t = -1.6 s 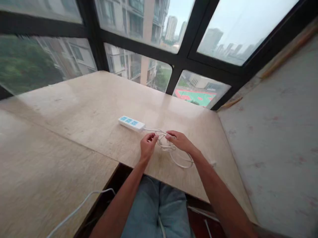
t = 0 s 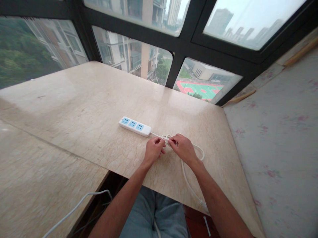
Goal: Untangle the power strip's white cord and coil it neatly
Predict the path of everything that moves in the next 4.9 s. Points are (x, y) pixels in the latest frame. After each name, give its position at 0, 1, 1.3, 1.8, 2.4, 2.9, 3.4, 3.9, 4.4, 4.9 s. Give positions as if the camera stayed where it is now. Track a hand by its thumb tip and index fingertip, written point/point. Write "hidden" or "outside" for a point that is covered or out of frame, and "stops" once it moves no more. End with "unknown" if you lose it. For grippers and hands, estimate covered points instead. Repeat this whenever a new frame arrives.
white power strip with cord: (135, 126) (137, 124) (139, 124) (141, 123) (142, 119) (146, 121) (145, 122) (156, 124) (156, 123) (173, 127)
left hand: (164, 139)/(164, 143) (161, 142)/(162, 144) (161, 136)/(163, 139) (168, 131)/(170, 134) (163, 119)/(157, 121) (173, 130)/(169, 122) (168, 126)/(164, 121) (165, 125)/(163, 123) (171, 130)/(169, 126) (173, 127)/(170, 124)
right hand: (169, 139)/(169, 143) (170, 135)/(169, 136) (173, 135)/(171, 137) (173, 133)/(171, 135) (178, 141)/(178, 143) (173, 138)/(176, 133) (179, 136)/(181, 139) (190, 135)/(192, 140) (180, 134)/(177, 134) (187, 132)/(185, 135)

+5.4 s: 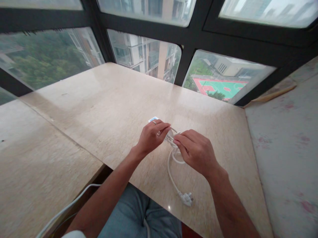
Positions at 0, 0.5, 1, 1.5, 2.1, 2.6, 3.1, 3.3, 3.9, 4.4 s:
white power strip with cord: (156, 121) (167, 130) (168, 135) (165, 133) (164, 135) (168, 135) (167, 137) (148, 133) (170, 136) (175, 138)
left hand: (169, 128)/(172, 128) (166, 126)/(168, 126) (167, 135)/(168, 132) (162, 129)/(158, 125) (161, 130)/(154, 126) (166, 134)/(164, 131) (164, 134)/(165, 133) (172, 137)/(174, 137) (166, 134)/(169, 132) (168, 141)/(176, 137)
right hand: (177, 140)/(174, 143) (183, 133)/(179, 134) (185, 129)/(183, 131) (185, 133)/(183, 135) (185, 132)/(185, 135) (188, 131)/(188, 133) (184, 140)/(183, 141) (178, 143)/(177, 145) (193, 134)/(193, 137) (202, 128)/(201, 132)

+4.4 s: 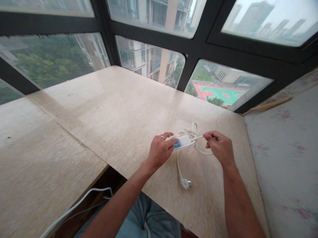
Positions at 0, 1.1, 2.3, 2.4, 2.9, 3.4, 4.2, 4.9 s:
white power strip with cord: (179, 142) (158, 150) (199, 143) (210, 141) (234, 165) (243, 164) (238, 157) (265, 159)
left hand: (172, 144)/(179, 141) (193, 158)/(193, 147) (182, 158)/(180, 141) (181, 156)/(177, 142) (176, 147)/(171, 141) (171, 134)/(170, 140) (169, 134)/(160, 130) (152, 140)/(151, 143)
right hand: (205, 133)/(204, 137) (191, 147)/(190, 148) (243, 135)/(236, 140) (254, 130)/(241, 137) (256, 129)/(248, 136) (274, 129)/(264, 137) (272, 133)/(263, 137) (299, 143)/(293, 148)

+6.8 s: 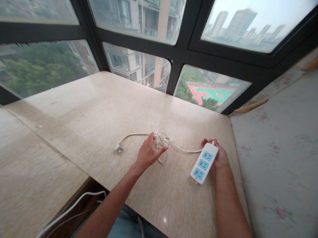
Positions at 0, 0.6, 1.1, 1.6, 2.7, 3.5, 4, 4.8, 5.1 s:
white power strip with cord: (204, 163) (207, 167) (206, 174) (212, 166) (211, 170) (209, 170) (207, 184) (210, 188) (218, 178)
left hand: (166, 147)/(156, 133) (158, 143)/(154, 136) (157, 144)/(154, 137) (160, 149)/(157, 141) (161, 150)/(162, 151) (154, 143)/(157, 146) (156, 146)/(159, 149) (158, 148)/(160, 150) (161, 152)/(162, 153)
right hand: (213, 137)/(211, 142) (211, 141)/(212, 143) (187, 138)/(186, 135) (168, 144)/(164, 144) (168, 143)/(165, 144) (171, 146)/(172, 150) (180, 145)/(180, 143) (181, 148)/(181, 142) (176, 143)/(174, 138)

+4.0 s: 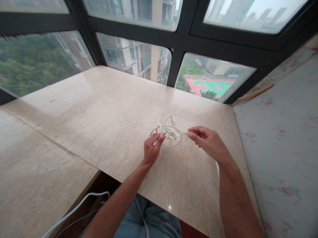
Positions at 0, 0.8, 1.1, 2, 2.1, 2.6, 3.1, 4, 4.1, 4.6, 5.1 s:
white power strip with cord: (218, 168) (220, 172) (228, 162) (222, 155) (222, 150) (221, 168) (224, 162) (222, 164) (223, 164) (224, 162) (226, 163)
left hand: (163, 136)/(166, 139) (165, 138)/(166, 140) (169, 142)/(170, 143) (167, 140)/(169, 140) (166, 139)/(169, 139) (160, 134)/(164, 137) (159, 132)/(163, 135) (157, 133)/(157, 126) (157, 132)/(157, 125) (158, 131)/(164, 132) (160, 134)/(165, 137)
right hand: (188, 134)/(187, 132) (189, 137)/(188, 131) (184, 131)/(181, 127) (184, 133)/(184, 135) (186, 136)/(185, 138) (198, 146)/(195, 147) (192, 176)/(189, 170) (161, 145)/(160, 151) (161, 150)/(164, 158) (179, 129)/(178, 129) (169, 138)/(166, 139)

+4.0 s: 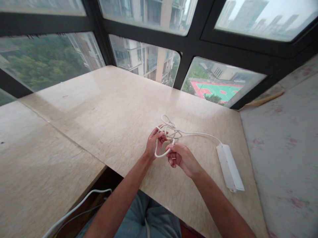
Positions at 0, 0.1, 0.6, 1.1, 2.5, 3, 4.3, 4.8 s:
white power strip with cord: (230, 168) (231, 168) (232, 167) (234, 168) (233, 150) (238, 168) (226, 168) (235, 165)
left hand: (164, 133)/(164, 126) (164, 132)/(164, 126) (166, 132)/(171, 133) (168, 134)/(172, 138) (168, 135)/(172, 139) (168, 137)/(163, 128) (174, 138)/(174, 141) (176, 141)/(176, 144)
right hand: (169, 145)/(167, 151) (169, 150)/(171, 159) (188, 131)/(185, 131) (176, 138)/(173, 139) (201, 139)/(197, 122) (188, 134)/(186, 135) (215, 138)/(214, 140) (191, 136)/(186, 127)

